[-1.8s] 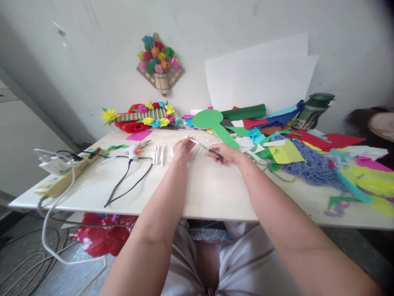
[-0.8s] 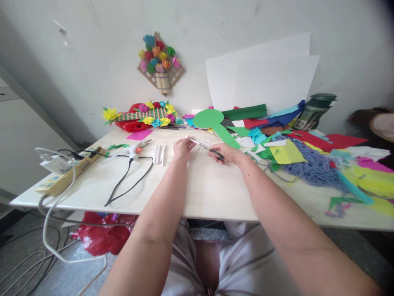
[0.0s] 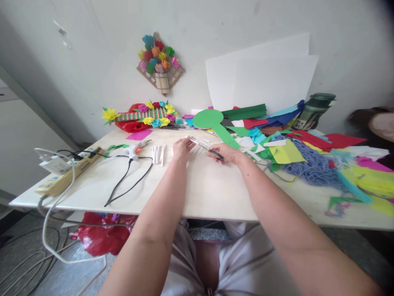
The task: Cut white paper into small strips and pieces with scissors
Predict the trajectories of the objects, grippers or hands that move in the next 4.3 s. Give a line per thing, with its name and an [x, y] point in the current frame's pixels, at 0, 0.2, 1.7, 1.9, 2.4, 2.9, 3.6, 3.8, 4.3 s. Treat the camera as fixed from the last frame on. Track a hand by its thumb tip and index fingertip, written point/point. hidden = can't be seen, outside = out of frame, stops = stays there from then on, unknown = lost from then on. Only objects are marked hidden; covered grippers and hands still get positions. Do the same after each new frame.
black-handled scissors: [211, 150] [211, 150] [211, 149] [212, 149] [213, 148] [211, 149] [211, 149] [211, 148] [216, 137]
right hand: [206, 155]/[213, 157] [206, 155]/[213, 157] [207, 154]/[209, 155] [207, 154]/[209, 154] [207, 153]/[210, 152] [208, 156]/[211, 151] [210, 155]/[211, 147] [210, 155]/[211, 146] [209, 144]/[212, 142]

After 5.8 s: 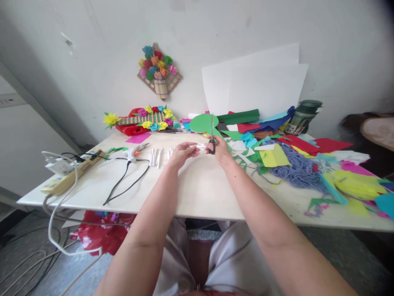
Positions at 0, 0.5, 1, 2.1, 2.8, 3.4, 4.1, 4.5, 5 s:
black-handled scissors: [212, 138] [212, 141] [237, 133] [230, 139] [230, 141] [230, 140] [228, 144] [228, 144] hidden
narrow rolled white paper strip: [201, 147] [176, 135] [207, 138] [222, 152] stops
left hand: [196, 146]/[196, 145] [176, 134]/[175, 137] [205, 139]/[201, 140] [221, 155]/[219, 155] [222, 156]/[220, 153] [218, 157]/[219, 154] [210, 145]/[212, 149] [219, 154]/[215, 151] [217, 157]/[217, 155]
right hand: [204, 143]/[208, 138] [205, 145]/[208, 141] [229, 135]/[232, 134] [227, 149]/[232, 143] [227, 150]/[232, 144] [227, 149]/[231, 143] [225, 152]/[229, 145] [225, 152]/[229, 144] unknown

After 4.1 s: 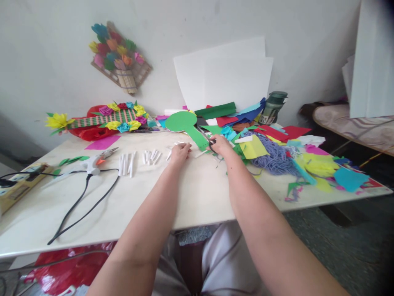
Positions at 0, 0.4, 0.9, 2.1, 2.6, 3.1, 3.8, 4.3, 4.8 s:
black-handled scissors: [209, 140] [208, 140] hidden [208, 140] [207, 139] [207, 136] [199, 136] [193, 136] [184, 141]
narrow rolled white paper strip: [201, 154] [201, 154] [203, 152] [203, 152] [203, 153] [203, 153] [198, 151] [181, 146] [174, 150]
left hand: [190, 144]/[192, 147] [200, 152]/[196, 150] [199, 155]/[198, 153] [198, 155]/[199, 154] [198, 156]/[198, 154] [198, 156]/[199, 154] [194, 154]/[194, 150] [179, 141]/[178, 145] [168, 146]/[168, 148]

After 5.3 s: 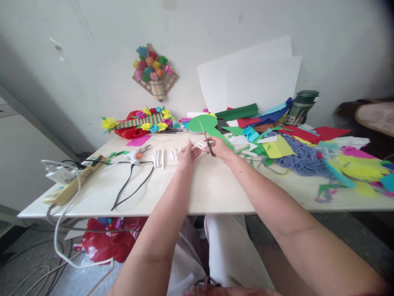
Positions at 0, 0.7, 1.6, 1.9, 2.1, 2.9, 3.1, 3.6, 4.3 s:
black-handled scissors: [208, 141] [209, 142] [209, 150] stops
narrow rolled white paper strip: [197, 146] [183, 144] [186, 144] [189, 145] stops
left hand: [193, 141]/[195, 146] [179, 141]/[179, 145] [181, 142]/[181, 143] [183, 143]/[183, 144] stops
right hand: [202, 151]/[203, 142] [203, 147]/[206, 145] [205, 155]/[210, 157] [202, 157]/[208, 158] stops

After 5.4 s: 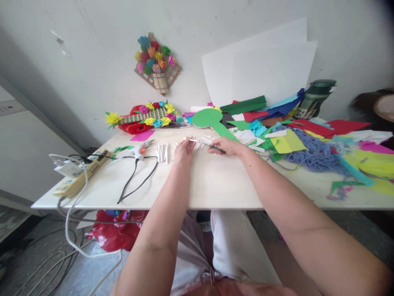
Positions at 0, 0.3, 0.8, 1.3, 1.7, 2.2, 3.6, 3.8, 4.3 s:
right hand: [207, 152]/[209, 152] [207, 153]/[208, 152] [208, 154]/[208, 151] [209, 154]/[209, 150] [210, 153]/[210, 150] [211, 155]/[211, 147] [212, 152]/[210, 142] [211, 152]/[211, 142] [211, 151]/[217, 153]

